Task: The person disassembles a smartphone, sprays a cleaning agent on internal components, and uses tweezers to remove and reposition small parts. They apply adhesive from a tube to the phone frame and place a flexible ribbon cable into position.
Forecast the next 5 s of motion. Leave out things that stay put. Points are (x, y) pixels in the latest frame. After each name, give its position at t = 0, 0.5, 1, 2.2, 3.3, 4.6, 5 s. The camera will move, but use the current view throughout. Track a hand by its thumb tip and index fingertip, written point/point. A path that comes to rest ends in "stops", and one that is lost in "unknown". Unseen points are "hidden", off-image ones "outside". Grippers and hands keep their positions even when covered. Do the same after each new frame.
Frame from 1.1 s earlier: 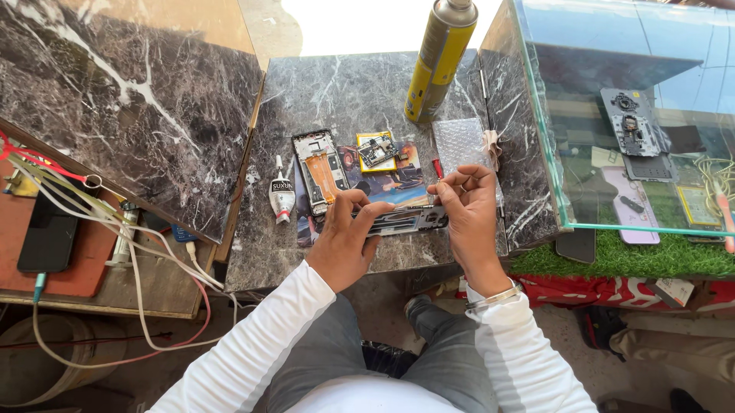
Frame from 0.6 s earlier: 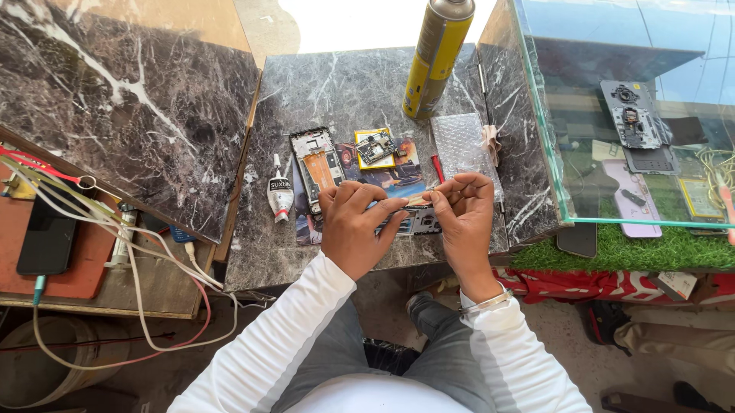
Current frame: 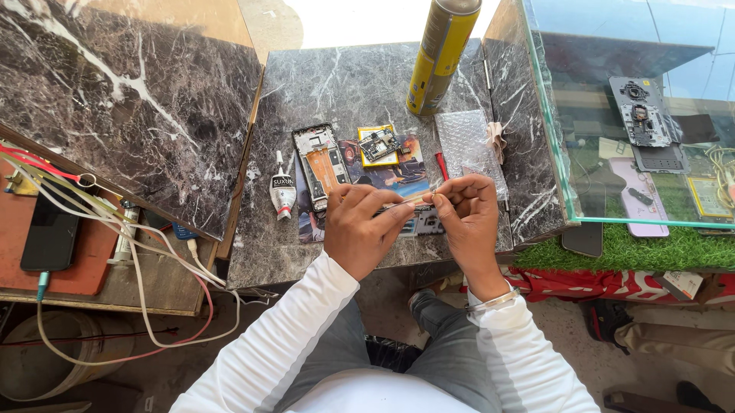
thin smartphone frame: (407, 210) (412, 214) (410, 219) (409, 218) (409, 217) (372, 213) (375, 211)
left hand: (409, 216)/(409, 210) (408, 223)/(411, 211) (404, 230)/(413, 216) (407, 229)/(414, 218) (408, 229)/(414, 218) (353, 217)/(350, 206) (352, 216)/(350, 205)
right hand: (438, 198)/(456, 183) (440, 208)/(454, 197) (433, 220)/(446, 194) (432, 211)/(431, 189) (431, 209)/(430, 197) (419, 201)/(416, 191) (377, 189)/(368, 184)

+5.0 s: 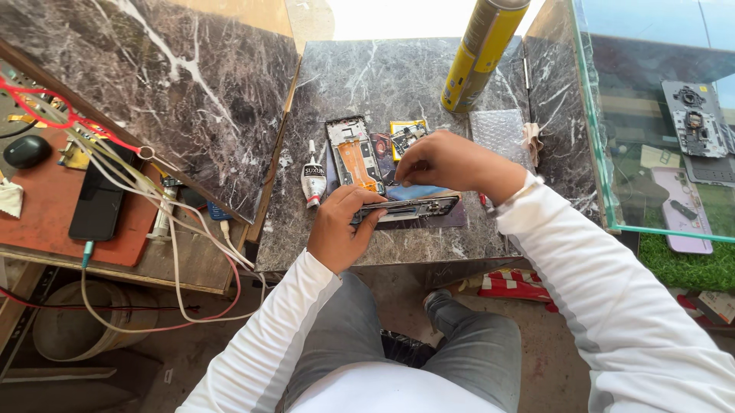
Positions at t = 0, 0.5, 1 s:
right hand: (407, 185)/(398, 179) (395, 182)/(393, 178) (424, 203)/(421, 194)

